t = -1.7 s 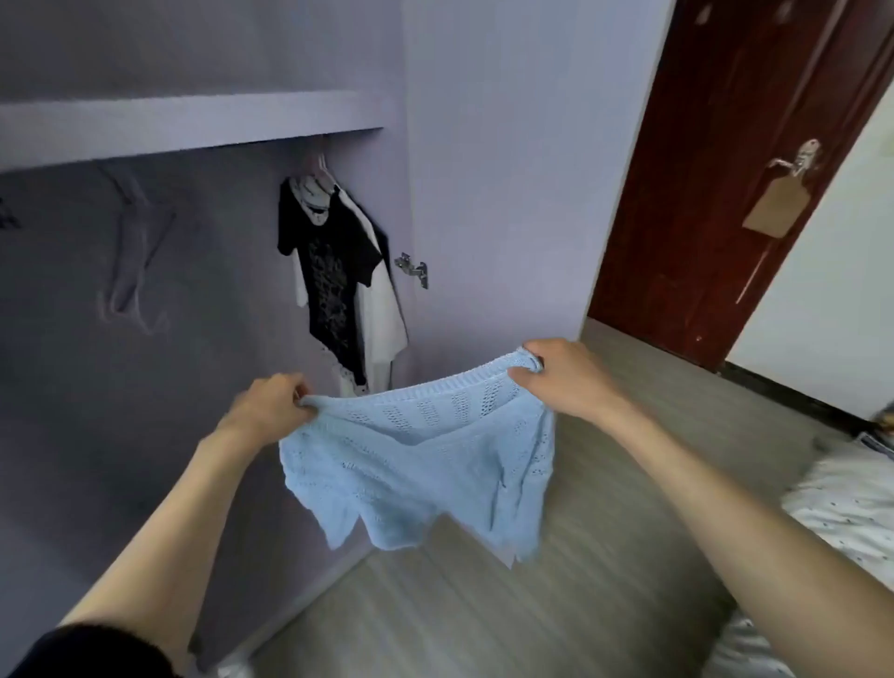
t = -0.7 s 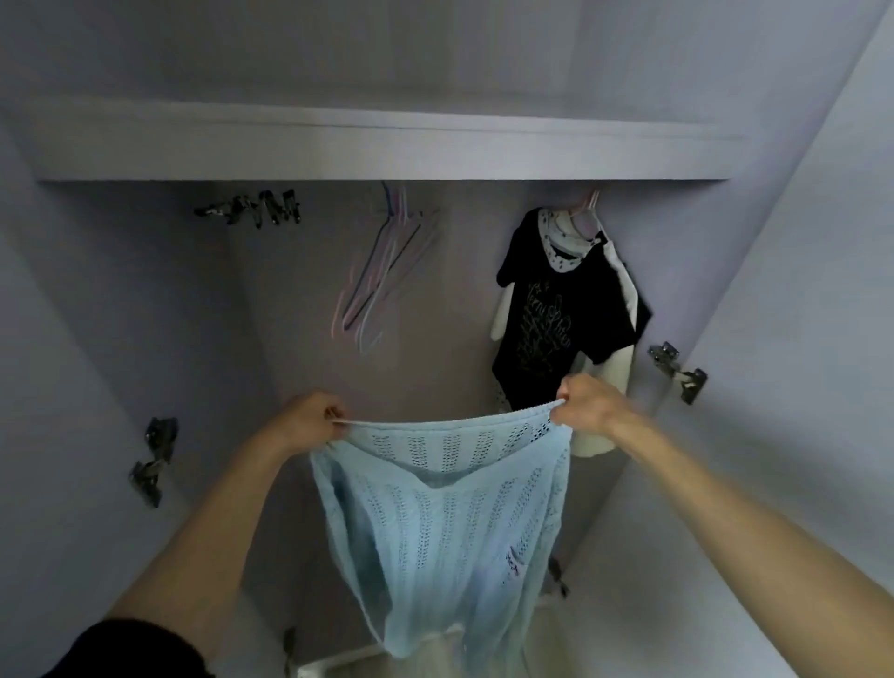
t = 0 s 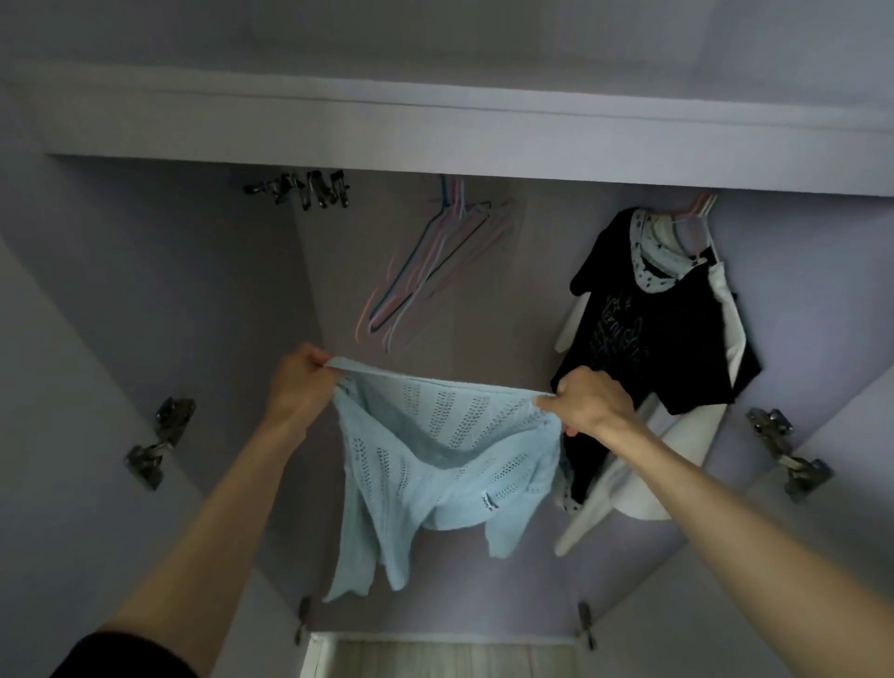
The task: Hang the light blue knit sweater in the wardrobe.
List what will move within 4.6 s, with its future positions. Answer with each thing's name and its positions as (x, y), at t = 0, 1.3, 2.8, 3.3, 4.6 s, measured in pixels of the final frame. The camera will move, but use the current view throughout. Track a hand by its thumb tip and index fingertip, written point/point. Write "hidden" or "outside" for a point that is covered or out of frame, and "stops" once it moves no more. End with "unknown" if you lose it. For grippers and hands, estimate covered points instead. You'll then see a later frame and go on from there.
light blue knit sweater: (436, 468) (420, 463) (356, 487) (320, 486) (430, 532)
light blue hanger: (430, 266) (430, 266) (430, 266) (466, 274) (583, 432)
left hand: (336, 367)/(335, 367) (310, 355)/(310, 357) (321, 380)/(324, 379) (310, 367)/(308, 366) (411, 424)/(412, 423)
right hand: (537, 397)/(559, 413) (544, 379)/(536, 385) (424, 302)/(417, 308) (456, 290)/(448, 266) (635, 417)/(626, 444)

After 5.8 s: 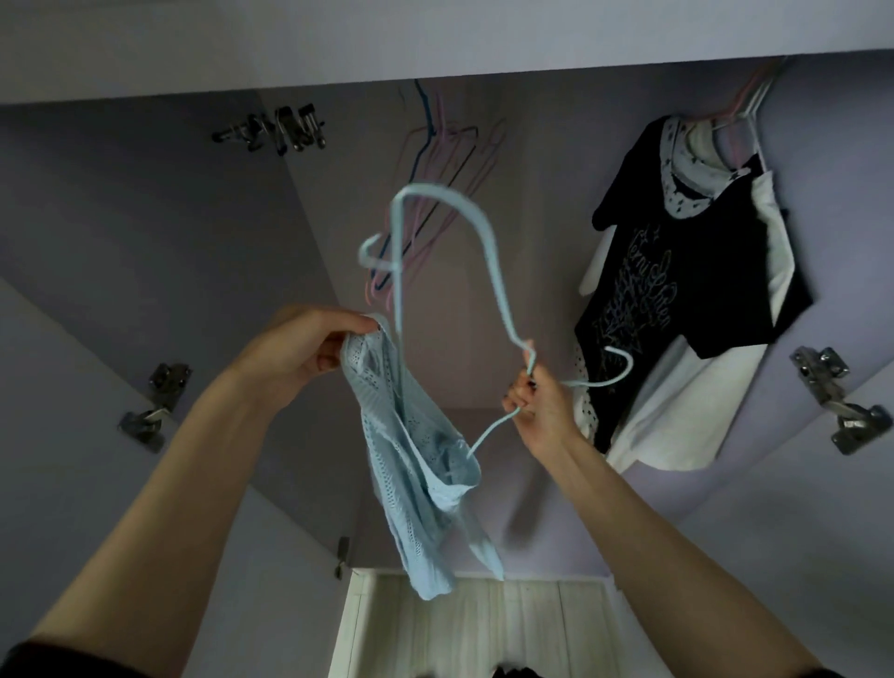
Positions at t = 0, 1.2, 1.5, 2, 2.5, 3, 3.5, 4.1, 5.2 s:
light blue knit sweater: (415, 461) (437, 457) (444, 464) (423, 446) (465, 438) (441, 445) (456, 462) (415, 438) (402, 433)
light blue hanger: (468, 356) (492, 381) (454, 382) (483, 346) (494, 354) (480, 347) (456, 345) (421, 325) (414, 300)
left hand: (373, 330)/(380, 329) (317, 337)/(321, 333) (377, 356)/(381, 365) (330, 364)/(312, 347) (312, 311)/(320, 288) (388, 334)/(393, 328) (363, 336)/(373, 329) (305, 332)/(311, 324) (295, 321)/(304, 310)
right hand: (526, 349)/(525, 362) (488, 332)/(511, 376) (438, 322)/(460, 369) (501, 295)/(515, 333) (495, 295)/(509, 339) (481, 298)/(491, 336) (454, 318)/(453, 334) (558, 352)/(572, 363) (537, 321)/(534, 307)

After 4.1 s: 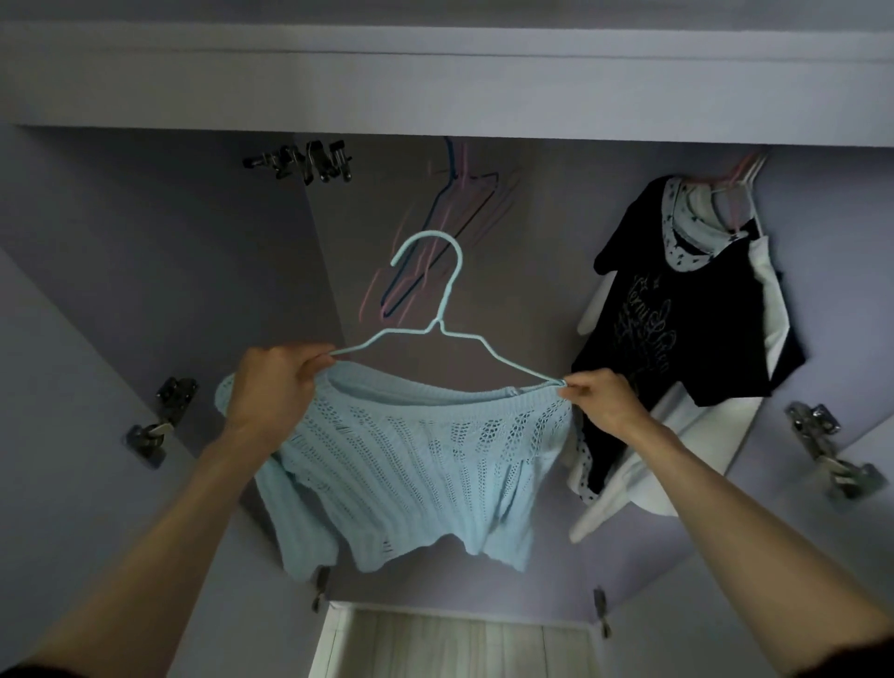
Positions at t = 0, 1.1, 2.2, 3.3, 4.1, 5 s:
light blue knit sweater: (419, 468) (408, 463) (441, 438) (388, 453) (421, 462) (534, 476)
light blue hanger: (433, 356) (427, 333) (408, 310) (395, 317) (431, 321) (537, 357)
left hand: (322, 356)/(328, 349) (314, 345)/(323, 335) (287, 334)/(307, 329) (277, 343)/(297, 332) (317, 348)/(333, 336) (415, 371)/(434, 332)
right hand: (562, 391)/(575, 403) (545, 360)/(542, 346) (606, 349)/(600, 341) (565, 355)/(563, 344) (530, 324)/(521, 313) (648, 374)/(646, 380)

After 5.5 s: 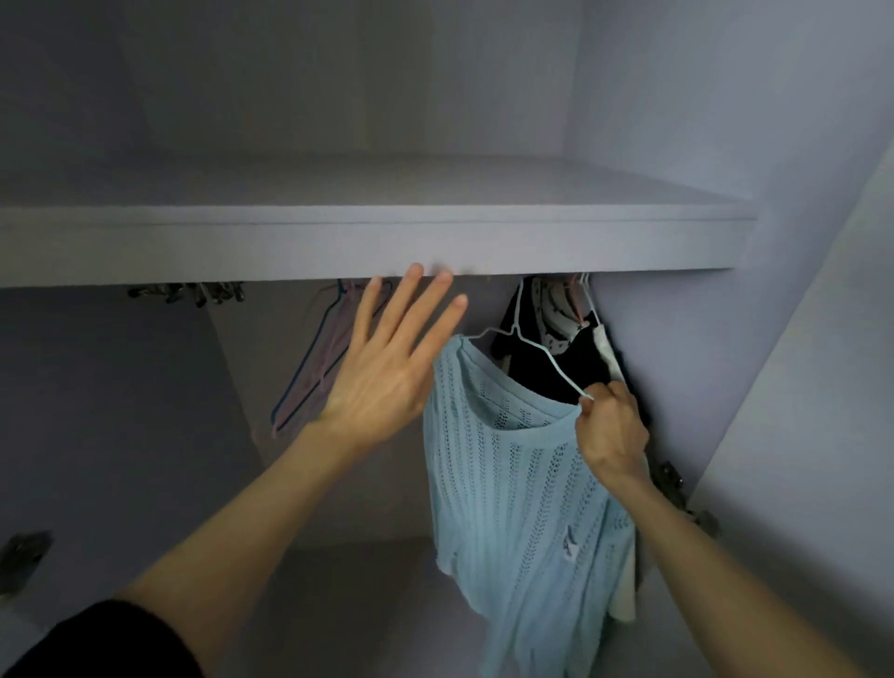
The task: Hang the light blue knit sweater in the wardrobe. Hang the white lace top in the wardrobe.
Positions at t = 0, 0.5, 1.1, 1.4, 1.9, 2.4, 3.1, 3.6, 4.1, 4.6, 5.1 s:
light blue knit sweater: (524, 503) (529, 423) (538, 430) (532, 424) (547, 354) stops
light blue hanger: (520, 356) (577, 298) (575, 301) (564, 299) (585, 294) stops
left hand: (403, 346)/(445, 286) (404, 314)/(455, 232) (408, 323)/(451, 239) (452, 380)/(470, 304) outside unknown
right hand: (592, 402)/(590, 399) (594, 330)/(593, 328) (599, 354)/(597, 354) (597, 371)/(613, 347) outside unknown

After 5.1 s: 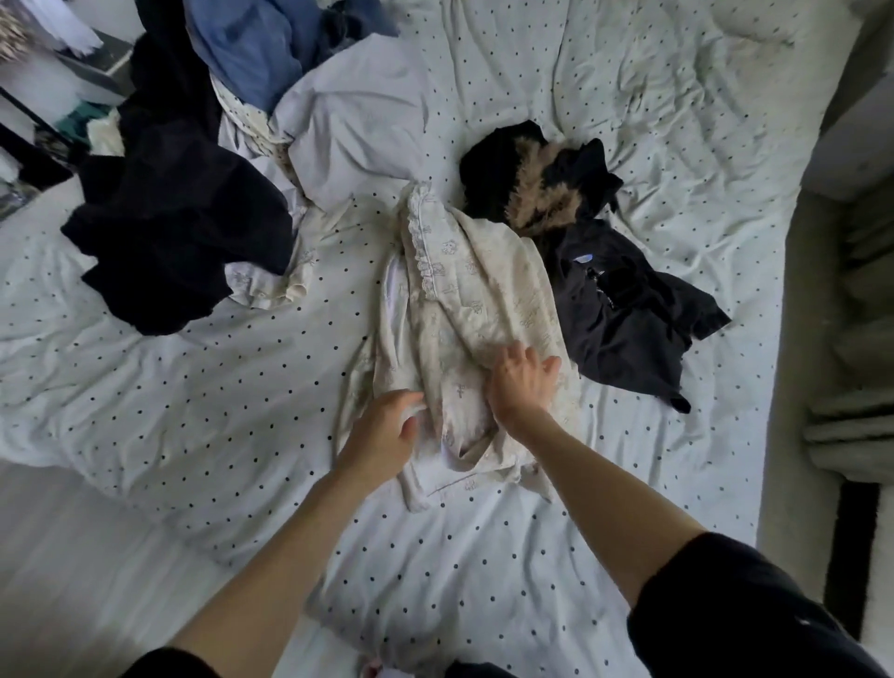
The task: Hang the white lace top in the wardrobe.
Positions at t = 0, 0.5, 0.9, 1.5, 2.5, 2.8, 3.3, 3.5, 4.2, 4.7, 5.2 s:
white lace top: (475, 328) (507, 352) (568, 354) (188, 315) hidden hidden hidden hidden hidden hidden hidden
left hand: (410, 412)/(420, 389) (519, 328)/(532, 297) (554, 253)/(532, 270) unknown
right hand: (500, 363)/(503, 346) (629, 387)/(636, 399) (687, 337)/(692, 347) unknown

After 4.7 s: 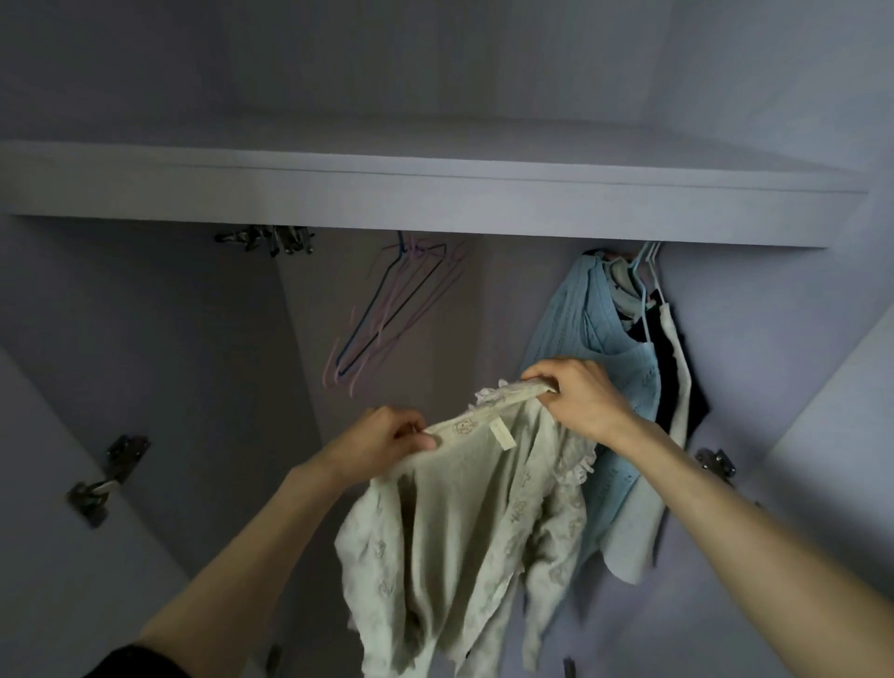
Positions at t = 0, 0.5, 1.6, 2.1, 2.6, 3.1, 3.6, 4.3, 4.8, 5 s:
white lace top: (461, 524) (460, 490) (440, 486) (381, 510) (239, 513) (262, 508) (280, 508) (320, 555) (370, 567) (371, 561)
pink hanger: (402, 310) (402, 310) (402, 310) (402, 310) (402, 310) (394, 313) (449, 320) (507, 400) (571, 469) (574, 513)
left hand: (438, 439)/(418, 444) (396, 424)/(393, 426) (312, 373)/(305, 371) (285, 394)/(289, 391) (244, 390)/(253, 385) (242, 386)/(251, 383) (254, 390)/(255, 399) (309, 415)/(309, 422) (343, 430)/(345, 437) (339, 430)/(343, 438)
right hand: (539, 386)/(518, 379) (511, 364)/(489, 353) (563, 391)/(558, 367) (460, 412)/(451, 404) (375, 315)/(372, 323) (357, 300)/(357, 311) (435, 292)/(423, 291) (502, 401)/(494, 373) (534, 409)/(552, 440) (544, 438)/(550, 486)

